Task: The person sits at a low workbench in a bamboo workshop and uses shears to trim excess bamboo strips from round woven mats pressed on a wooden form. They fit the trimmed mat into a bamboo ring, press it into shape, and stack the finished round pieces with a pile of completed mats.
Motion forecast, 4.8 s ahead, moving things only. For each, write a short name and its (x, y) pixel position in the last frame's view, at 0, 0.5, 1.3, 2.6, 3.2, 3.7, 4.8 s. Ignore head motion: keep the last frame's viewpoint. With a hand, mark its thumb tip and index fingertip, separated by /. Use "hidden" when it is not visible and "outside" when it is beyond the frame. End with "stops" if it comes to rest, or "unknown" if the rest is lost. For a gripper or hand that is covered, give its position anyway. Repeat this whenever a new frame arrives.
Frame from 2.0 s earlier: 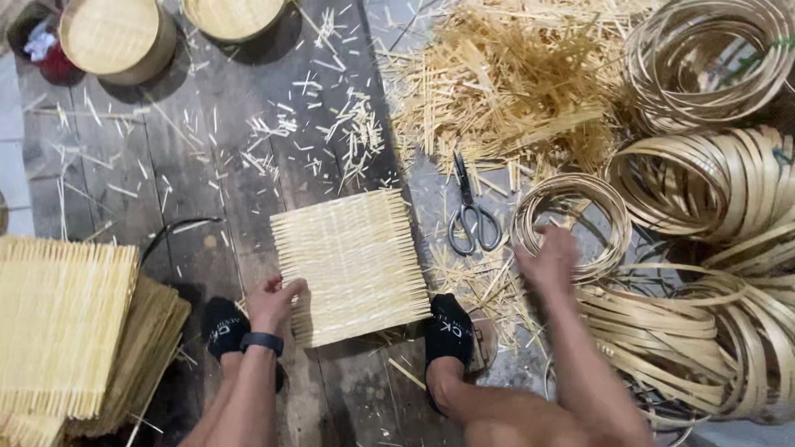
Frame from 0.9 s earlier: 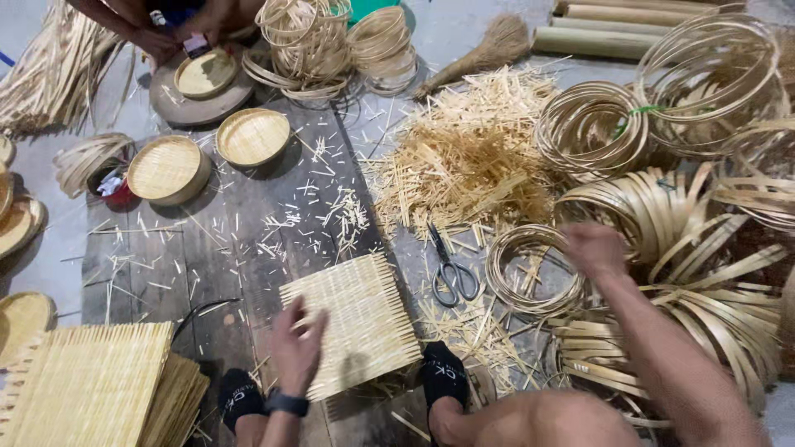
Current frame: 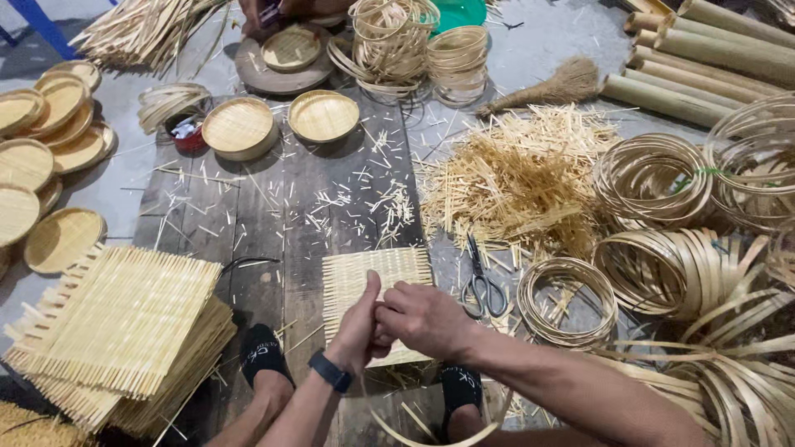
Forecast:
woven bamboo mat: (378, 288) (378, 288) (378, 288) (378, 288) (378, 288) (378, 288) (389, 265)
thin bamboo ring: (435, 379) (397, 302) (392, 296) (383, 290) (377, 275) (382, 276) (382, 245)
left hand: (368, 269)/(378, 318) (328, 265)/(353, 272) (328, 254)/(325, 276) (341, 288)/(334, 286) (337, 280)/(330, 276) (342, 276)/(336, 273) (372, 204)/(370, 212)
right hand: (384, 322)/(387, 315) (424, 234)/(422, 250) (438, 243)/(436, 264) (421, 280)/(427, 276) (411, 260)/(418, 256) (418, 258)/(425, 255) (383, 206)/(386, 214)

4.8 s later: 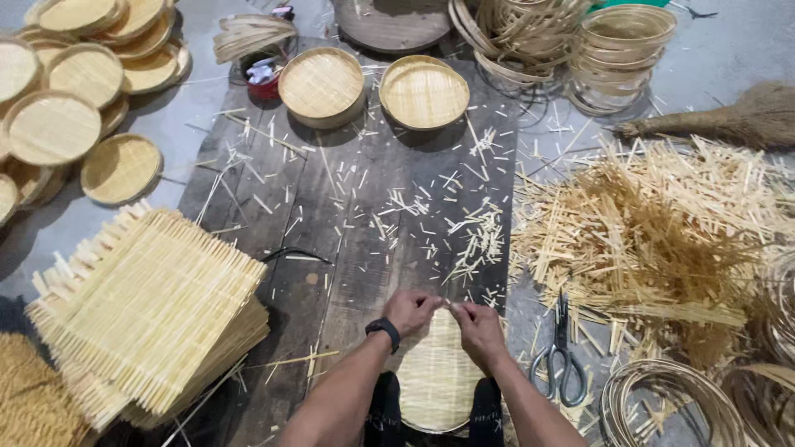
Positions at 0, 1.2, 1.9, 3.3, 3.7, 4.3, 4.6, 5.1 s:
woven bamboo mat: (437, 369) (465, 410) (464, 407) (476, 424) (474, 426) (460, 407) stops
metal shears: (559, 355) (578, 370) (569, 423) (527, 409) (527, 401) (541, 401) (534, 395) (534, 391)
round wooden form: hidden (459, 423) (466, 418) (485, 424) stops
left hand: (439, 300)/(433, 305) outside/(444, 390) outside/(488, 398) outside/(485, 385) outside/(497, 389) outside/(484, 378) outside/(498, 386) outside/(513, 400)
right hand: (454, 308)/(455, 316) (580, 399)/(597, 402) outside (553, 444)/(580, 442) (556, 429)/(582, 421) (563, 423)/(575, 408) (568, 416)/(578, 404) (564, 417)/(579, 400)

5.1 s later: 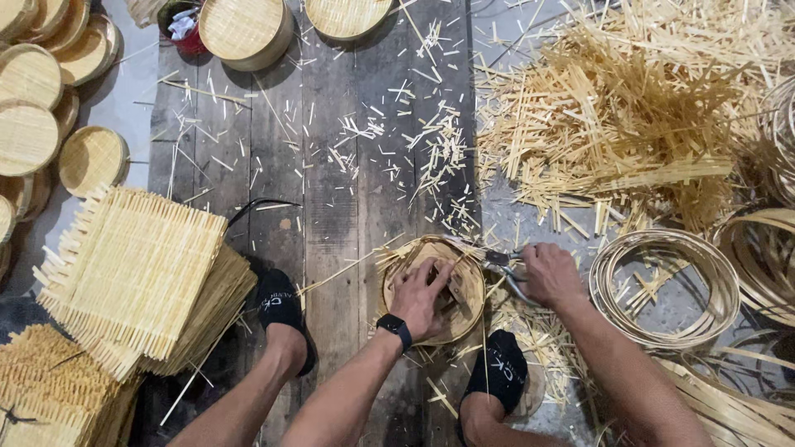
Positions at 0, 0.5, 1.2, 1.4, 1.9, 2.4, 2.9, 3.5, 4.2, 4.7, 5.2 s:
woven bamboo mat: (434, 289) (431, 283) (425, 281) (425, 283) (426, 275) (425, 280) (427, 285) (423, 293) (443, 297) (441, 293) (430, 307)
thin bamboo ring: hidden hidden hidden hidden hidden hidden hidden hidden (443, 297) (441, 293) (430, 307)
metal shears: (501, 263) (496, 264) (498, 263) (482, 262) (492, 263) (493, 263) (497, 266) (496, 257) (548, 232) stops
round wooden form: (435, 291) (433, 288) (427, 289) (426, 289) (427, 284) (425, 286) (426, 288) (422, 293) (440, 295) (440, 295) (432, 308)
left hand: (438, 322)/(453, 262) (463, 304)/(447, 259) (441, 326)/(455, 282) (434, 327)/(453, 282) (451, 307)/(428, 252) (456, 287)/(412, 248) (458, 291)/(435, 244) (445, 323)/(459, 275) (450, 233)/(447, 238) (418, 227)/(408, 227) (392, 289)/(384, 286)
right hand: (513, 272)/(528, 256) (503, 278)/(523, 249) (510, 273)/(524, 265) (500, 271)/(513, 259) (501, 274)/(516, 253) (510, 267)/(516, 254) (501, 269)/(518, 246) (508, 263)/(519, 251) (473, 271)/(482, 260) (474, 276)/(482, 276) (477, 296)/(479, 301)

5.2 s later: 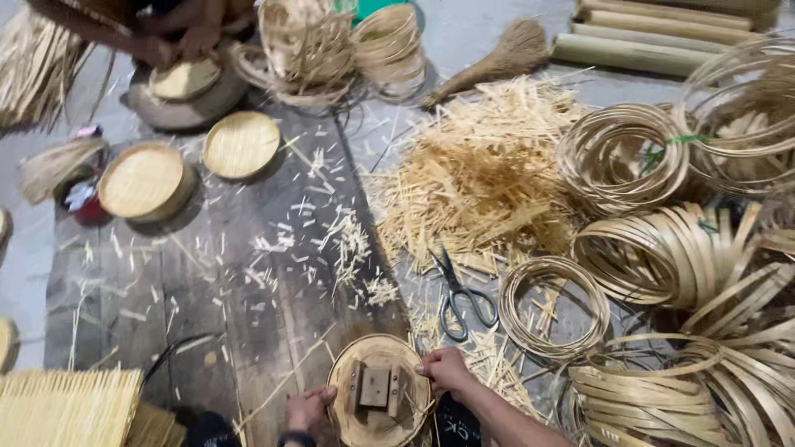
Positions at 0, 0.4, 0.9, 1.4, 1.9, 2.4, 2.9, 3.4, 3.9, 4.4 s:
woven bamboo mat: (379, 391) (371, 378) (378, 341) (365, 340) (335, 326) (235, 136) stops
thin bamboo ring: (379, 391) (371, 378) (378, 341) (365, 340) (335, 326) (235, 136) stops
round wooden form: (378, 390) (370, 375) (393, 346) (402, 335) (464, 314) (434, 331) (340, 362) (345, 358) (343, 364) hidden
woven bamboo mat: (68, 410) (68, 410) (68, 410) (68, 410) (68, 410) (68, 410) (68, 410) outside outside (337, 376)
left hand: (337, 385)/(329, 386) (384, 393)/(383, 392) (360, 373)/(353, 350) (326, 339)/(339, 346) (282, 329)/(281, 327) (339, 274)/(349, 279) (233, 375)/(217, 367) outside (50, 441)/(44, 419) (307, 405)/(277, 391)
right hand: (410, 361)/(415, 365) (412, 386)/(413, 392) (384, 376)/(390, 343) (398, 361)/(402, 343) (472, 307)/(466, 297) (451, 313)/(437, 310) (391, 352)/(383, 368) (399, 361)/(395, 371) (414, 349)/(403, 360) (388, 360)/(389, 356)

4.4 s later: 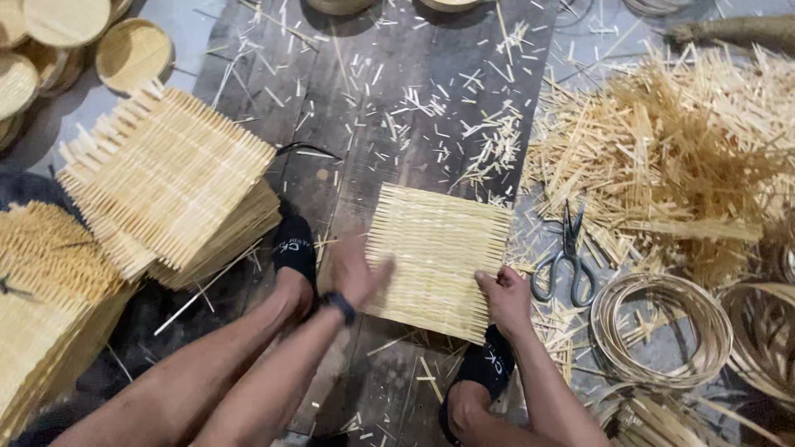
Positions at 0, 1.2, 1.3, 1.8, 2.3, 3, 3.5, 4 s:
woven bamboo mat: (437, 261) (423, 279) stops
thin bamboo ring: hidden (782, 392) outside (566, 421) outside (458, 344) (459, 345) (439, 281)
left hand: (391, 265)/(372, 239) (434, 266)/(425, 239) (461, 287)/(453, 255) (529, 278)/(536, 302) (441, 296)/(433, 374) (400, 244)/(403, 272) (408, 247)/(406, 275) (380, 242)/(377, 236)
right hand: (478, 276)/(479, 272) outside outside (708, 375)/(709, 314) (451, 386)/(471, 390) (581, 312)/(544, 324) (562, 296)/(547, 331) (515, 290)/(519, 275)

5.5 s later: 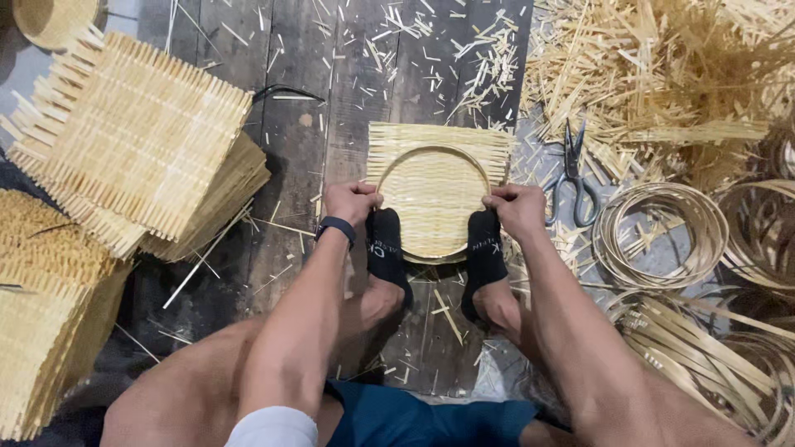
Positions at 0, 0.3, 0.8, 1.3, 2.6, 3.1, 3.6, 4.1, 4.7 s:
metal shears: (571, 180) (571, 180) (571, 180) (571, 180) (541, 203) (524, 190) (526, 194) (520, 185) (535, 191)
round wooden form: hidden hidden hidden hidden (458, 181) (462, 184) (464, 196) (470, 190) (476, 201)
woven bamboo mat: (437, 189) (445, 174) (438, 181) (434, 194) (459, 192) (464, 192) (456, 206) (451, 189) (460, 200)
thin bamboo ring: (434, 202) (442, 187) (431, 174) (437, 188) hidden hidden hidden hidden hidden
left hand: (380, 197)/(374, 190) (415, 152)/(409, 136) (430, 119)/(429, 119) (439, 140)/(430, 137) (472, 218)/(462, 148) (476, 210)/(454, 154) (457, 219)/(476, 167) (490, 222)/(451, 160) (460, 237)/(484, 169)
right hand: (488, 197)/(494, 191) (402, 245)/(411, 191) (445, 165)/(440, 152) (524, 110)/(515, 112) (516, 209)/(518, 217) (528, 209)/(548, 192) (535, 204)/(547, 192) (537, 200)/(550, 196) (535, 199)/(553, 188)

